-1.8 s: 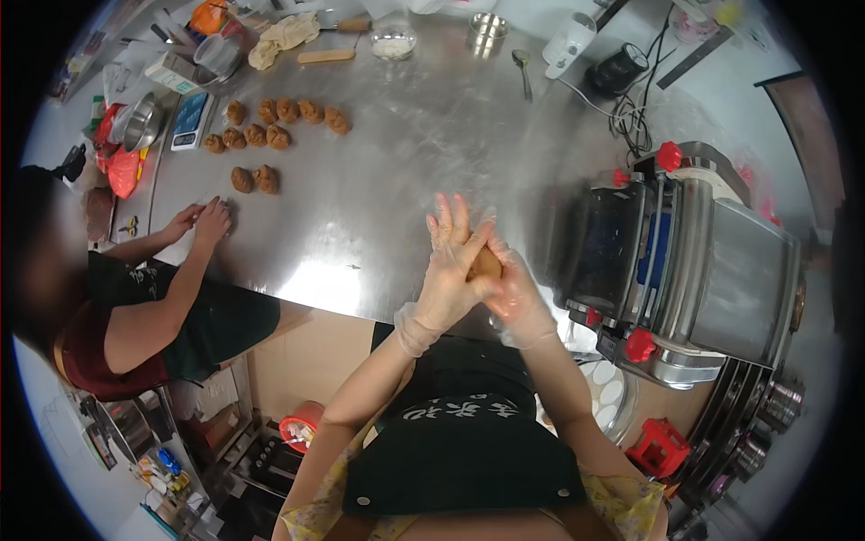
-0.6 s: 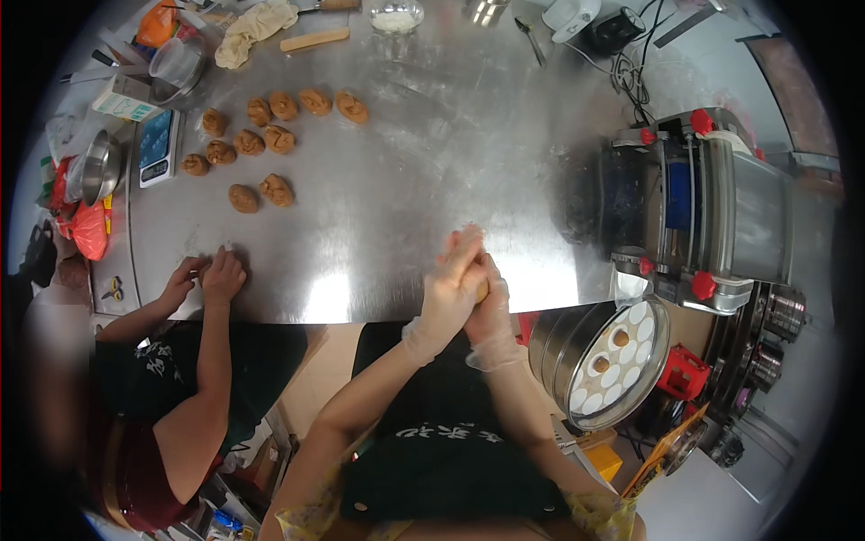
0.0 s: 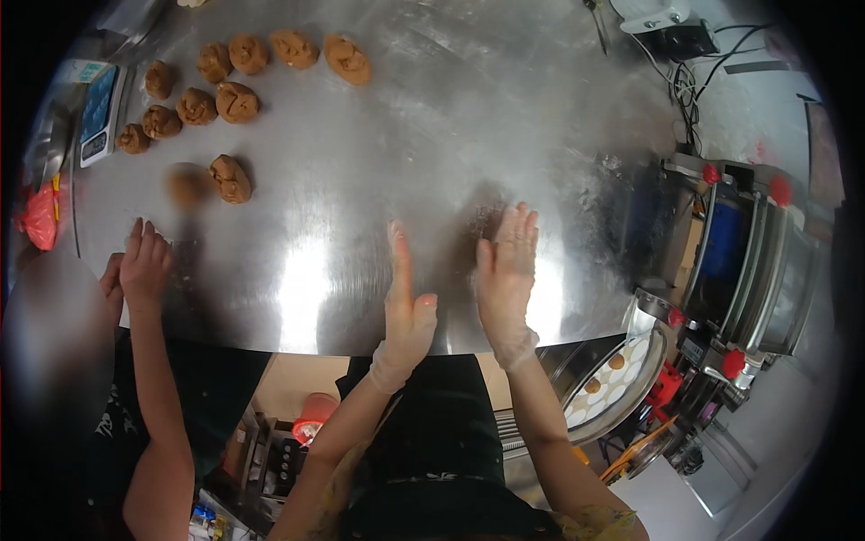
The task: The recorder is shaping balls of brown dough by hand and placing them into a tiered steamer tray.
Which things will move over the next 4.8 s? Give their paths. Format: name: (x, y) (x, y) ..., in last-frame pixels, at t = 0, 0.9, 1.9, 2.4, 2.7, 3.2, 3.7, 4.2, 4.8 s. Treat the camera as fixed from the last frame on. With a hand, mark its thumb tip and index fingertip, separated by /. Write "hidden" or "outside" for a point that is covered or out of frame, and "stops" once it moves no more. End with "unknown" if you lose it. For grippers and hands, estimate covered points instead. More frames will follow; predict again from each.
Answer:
brown dough ball: (495, 303) (489, 258) (490, 260) (486, 259) (484, 258) (490, 273) (483, 272) (488, 279) (484, 287)
left hand: (433, 291)/(398, 232) (491, 302)/(467, 224) (498, 301)/(474, 220) (491, 263)/(479, 190) (491, 273)/(474, 198) (491, 312)/(480, 243) (479, 284)/(478, 215) (485, 319)/(476, 247) (490, 292)/(485, 220)
right hand: (491, 241)/(516, 209) (524, 275)/(516, 223) (517, 252)/(508, 193) (494, 285)/(481, 225) (494, 287)/(488, 227) unknown

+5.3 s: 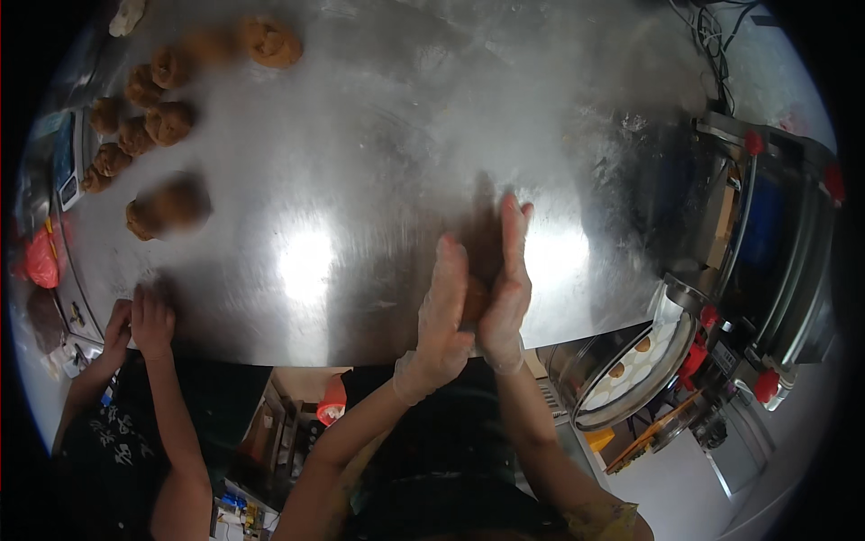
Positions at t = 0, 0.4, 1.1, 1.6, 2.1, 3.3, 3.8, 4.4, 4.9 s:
brown dough ball: (473, 298) (472, 294) (475, 284) (458, 274) (661, 364) (679, 353) hidden hidden hidden
brown dough ball: (180, 204) (180, 204) (180, 204) (180, 204) (180, 204) (180, 204) (180, 204) (464, 259) (495, 267)
left hand: (465, 336)/(456, 245) (466, 317)/(453, 232) (431, 280)/(417, 221) (403, 242)/(397, 210) (375, 217)/(375, 191) (412, 226)/(419, 205) (292, 202)/(226, 157) (469, 250)/(464, 216) (438, 260)/(425, 224)
right hand: (509, 293)/(509, 212) (522, 298)/(517, 221) (535, 297)/(525, 249) (441, 278)/(464, 256) (636, 354)/(663, 353) (566, 244)/(545, 247) (568, 193)/(551, 221) (545, 206)/(528, 218) (508, 195)/(509, 185)

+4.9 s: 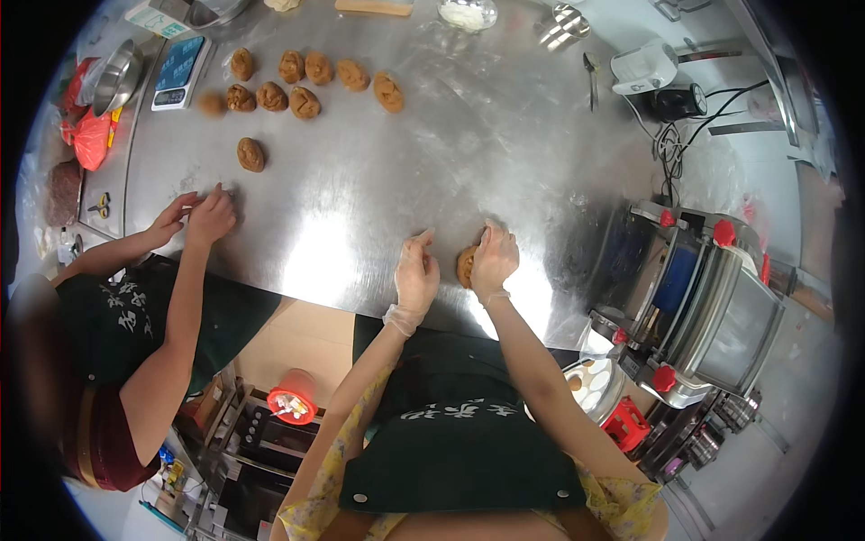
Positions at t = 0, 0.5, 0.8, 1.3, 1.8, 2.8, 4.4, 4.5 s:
brown dough ball: (469, 266) (454, 259) (465, 257) (471, 265) (470, 261) (466, 254) (484, 259) (485, 259)
left hand: (432, 260)/(431, 233) (431, 248)/(433, 230) (461, 254)/(464, 243) (457, 267)/(465, 259) (456, 282)/(470, 264) (469, 273)/(469, 257) (470, 271)/(476, 257) (473, 272)/(481, 257)
right hand: (486, 230)/(489, 224) (462, 220)/(467, 216) (474, 211)/(479, 220) (479, 229)/(484, 227) (485, 238)/(489, 233) (472, 207)/(475, 227) (491, 238)/(493, 244) (491, 240)/(493, 245)

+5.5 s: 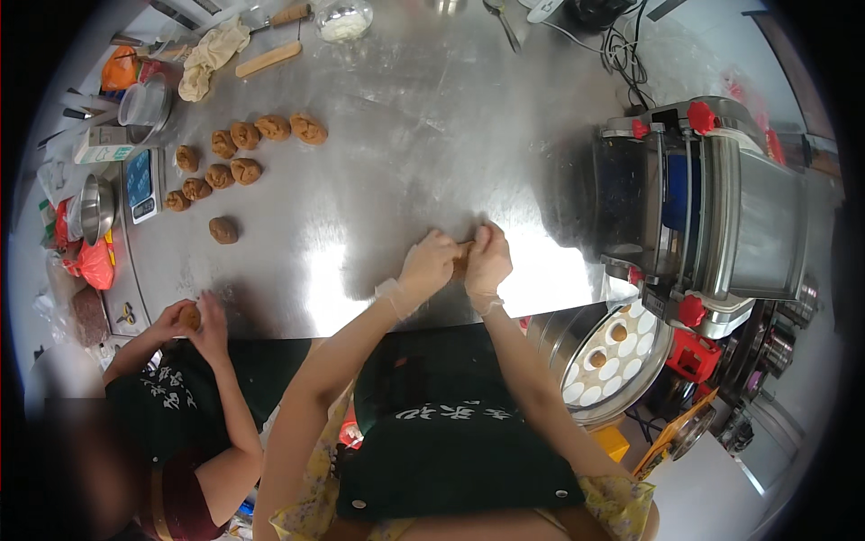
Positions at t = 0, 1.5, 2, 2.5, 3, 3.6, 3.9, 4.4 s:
left hand: (455, 265)/(460, 256) (458, 267)/(444, 248) (460, 265)/(451, 252) (467, 265)/(460, 244) (474, 267)/(472, 246) (473, 273)/(474, 250) (474, 277)/(477, 252) (467, 268)/(472, 243)
right hand: (479, 230)/(484, 226) (425, 211)/(442, 218) (440, 209)/(451, 221) (465, 212)/(473, 228) (482, 212)/(485, 226) (491, 233)/(492, 246) (496, 235)/(496, 248) (487, 222)/(486, 237)

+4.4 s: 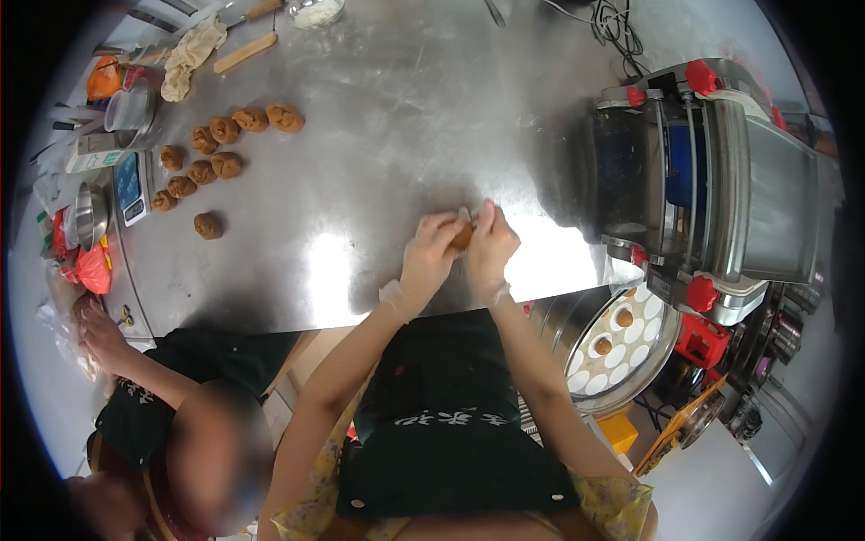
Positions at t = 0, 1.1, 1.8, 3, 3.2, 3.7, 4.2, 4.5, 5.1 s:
brown dough ball: (462, 235) (458, 254) hidden (460, 251) (469, 246) (483, 234) (484, 225) (486, 237) (498, 230)
left hand: (459, 252)/(462, 225) (452, 270)/(456, 243) (465, 290)/(475, 248) (484, 253)/(471, 210) (474, 227)/(473, 207) (477, 219)/(464, 187) (485, 219)/(474, 184) (504, 237)/(484, 184) (507, 232)/(491, 181)
right hand: (477, 203)/(478, 219) (475, 225)/(474, 240) (503, 253)/(498, 251) (490, 201)/(425, 208) (505, 211)/(449, 187) (510, 189)/(454, 177) (509, 186)/(457, 176) (512, 187)/(450, 187) (521, 183)/(472, 174)

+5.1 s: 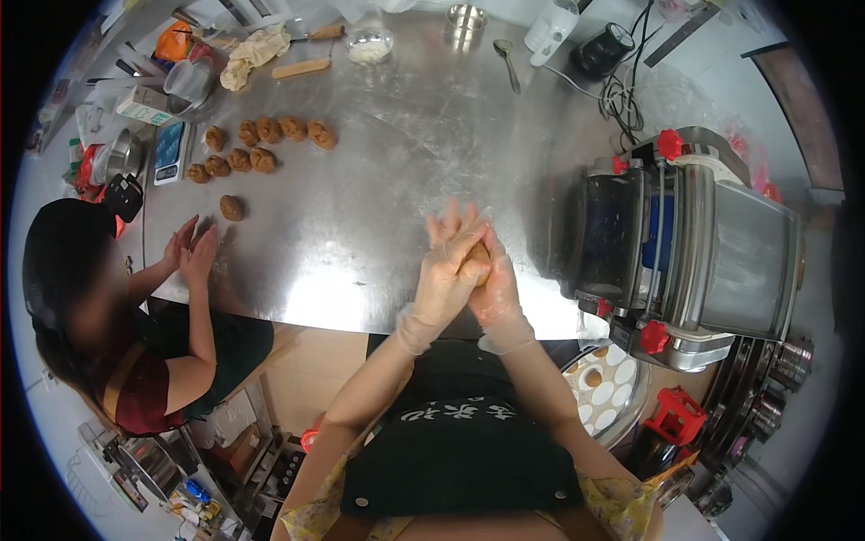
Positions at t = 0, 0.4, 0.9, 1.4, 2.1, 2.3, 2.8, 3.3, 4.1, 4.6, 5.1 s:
brown dough ball: (478, 262) (487, 271) (487, 262) (486, 269) (425, 304) (422, 306) (427, 291) (431, 277) (429, 278) (436, 281) (440, 263)
left hand: (485, 265)/(479, 219) (491, 270)/(477, 211) (499, 273)/(492, 218) (491, 284)/(495, 237) (428, 293)/(433, 261) (428, 302)/(439, 268) (383, 274)/(378, 243) (423, 310)/(422, 259) (425, 286)/(427, 240) (425, 295)/(434, 248) (434, 287)/(438, 228)
right hand: (504, 225)/(466, 214) (516, 228)/(471, 216) (504, 224)/(462, 224) (501, 230)/(459, 229) (456, 281)/(431, 260) (441, 279)/(410, 269) (426, 268)/(453, 245) (450, 294)/(472, 263) (432, 297)/(453, 255) (451, 286)/(465, 248) (446, 280)/(458, 235)

